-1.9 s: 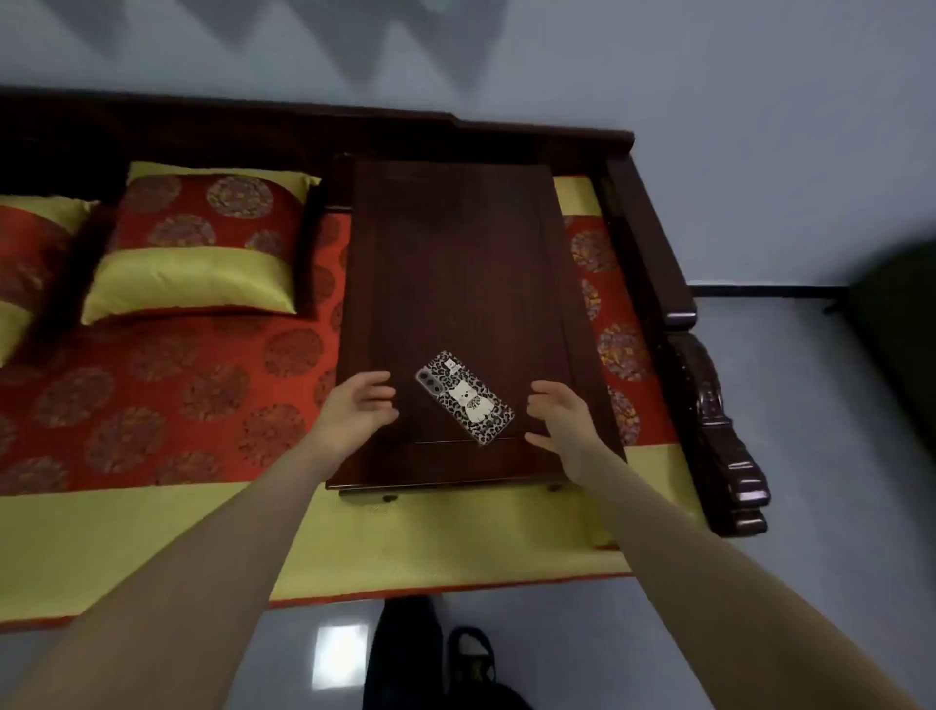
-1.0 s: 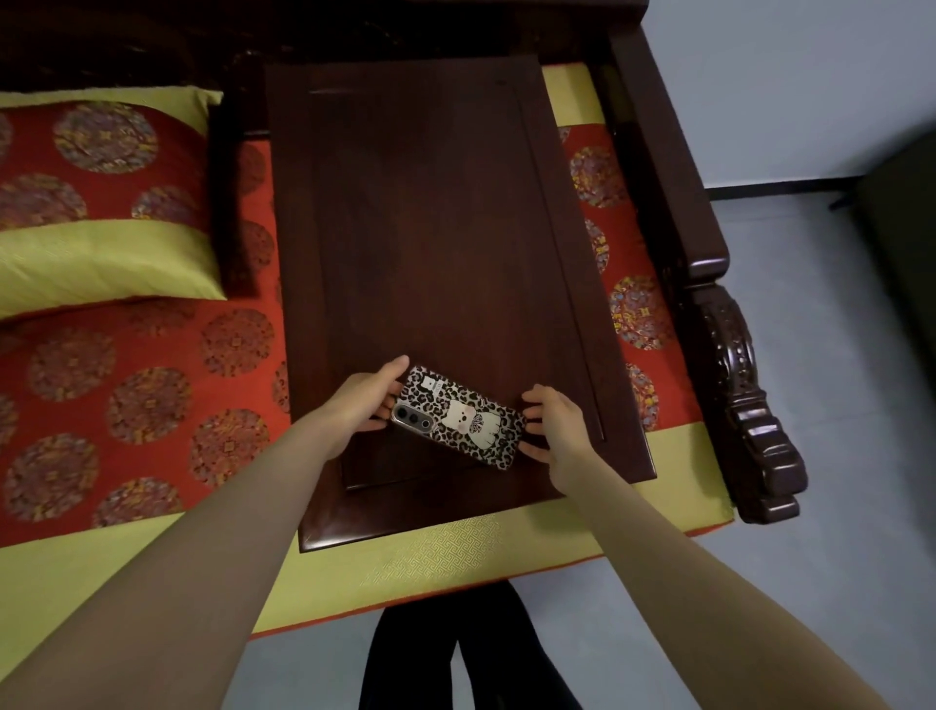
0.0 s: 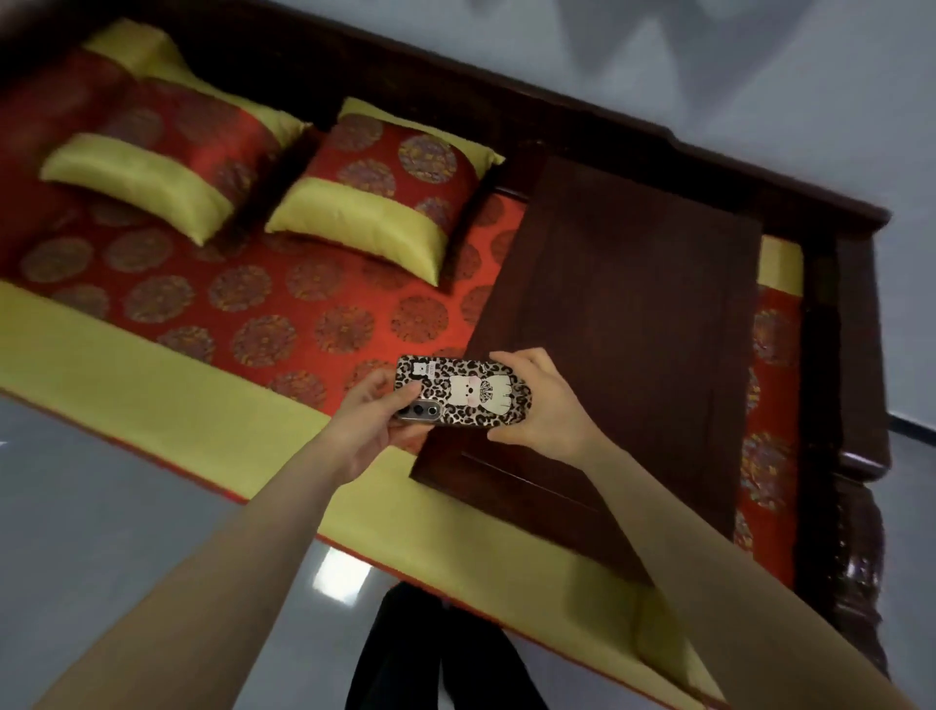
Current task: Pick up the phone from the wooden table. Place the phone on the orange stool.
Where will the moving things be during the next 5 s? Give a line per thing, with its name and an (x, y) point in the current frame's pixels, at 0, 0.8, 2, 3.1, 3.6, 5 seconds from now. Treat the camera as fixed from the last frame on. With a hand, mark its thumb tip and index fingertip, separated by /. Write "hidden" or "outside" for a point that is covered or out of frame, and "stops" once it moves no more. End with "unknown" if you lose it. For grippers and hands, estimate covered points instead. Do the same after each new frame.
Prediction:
phone in leopard-print case: (462, 392) outside outside outside outside outside
left hand: (420, 388)/(415, 387) outside outside outside outside outside
right hand: (489, 443)/(491, 361) outside outside outside outside outside

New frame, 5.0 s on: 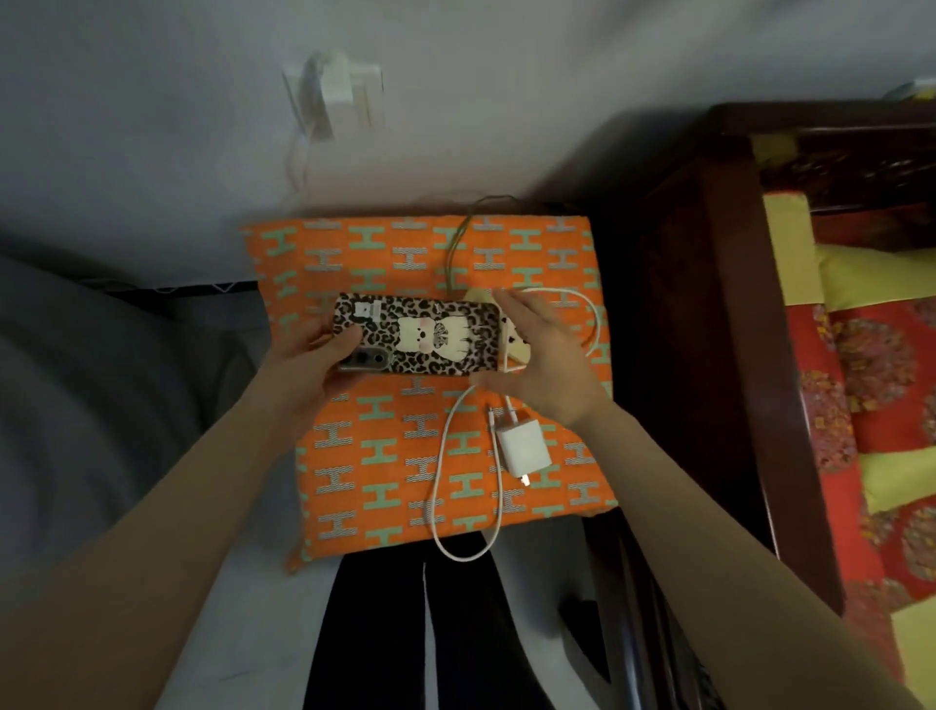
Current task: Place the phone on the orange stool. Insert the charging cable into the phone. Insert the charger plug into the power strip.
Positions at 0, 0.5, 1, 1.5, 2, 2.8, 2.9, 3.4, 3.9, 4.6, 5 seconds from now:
phone in leopard-print case: (418, 335) (375, 380) (377, 382) (384, 383) (390, 394) (388, 404) (395, 397) (410, 403) stops
white charging cable: (456, 410) (456, 410) (455, 389) (462, 392) (469, 405) (468, 394) (468, 394) (495, 388) (496, 386) (488, 382) (490, 380)
white charger plug: (524, 447) (524, 447) (524, 447) (524, 447) (524, 447) (519, 438) (516, 436) (571, 342) (523, 316) (516, 317) (510, 324)
left hand: (355, 334)/(363, 324) (320, 387)/(326, 375) (325, 396)/(337, 381) (333, 398)/(347, 383) (335, 400)/(345, 387) (361, 371)/(373, 351) (375, 357)/(384, 339) (470, 335)/(484, 282) (464, 334)/(479, 286) stops
right hand: (473, 376)/(489, 295) (494, 419)/(498, 423) (488, 370)/(485, 369) (476, 377)/(476, 361) (480, 389)/(479, 382) (491, 446)/(523, 403) (486, 443)/(528, 397) (567, 345)/(580, 333) (516, 326)/(530, 303) (511, 325)/(525, 305) (502, 333)/(517, 316)

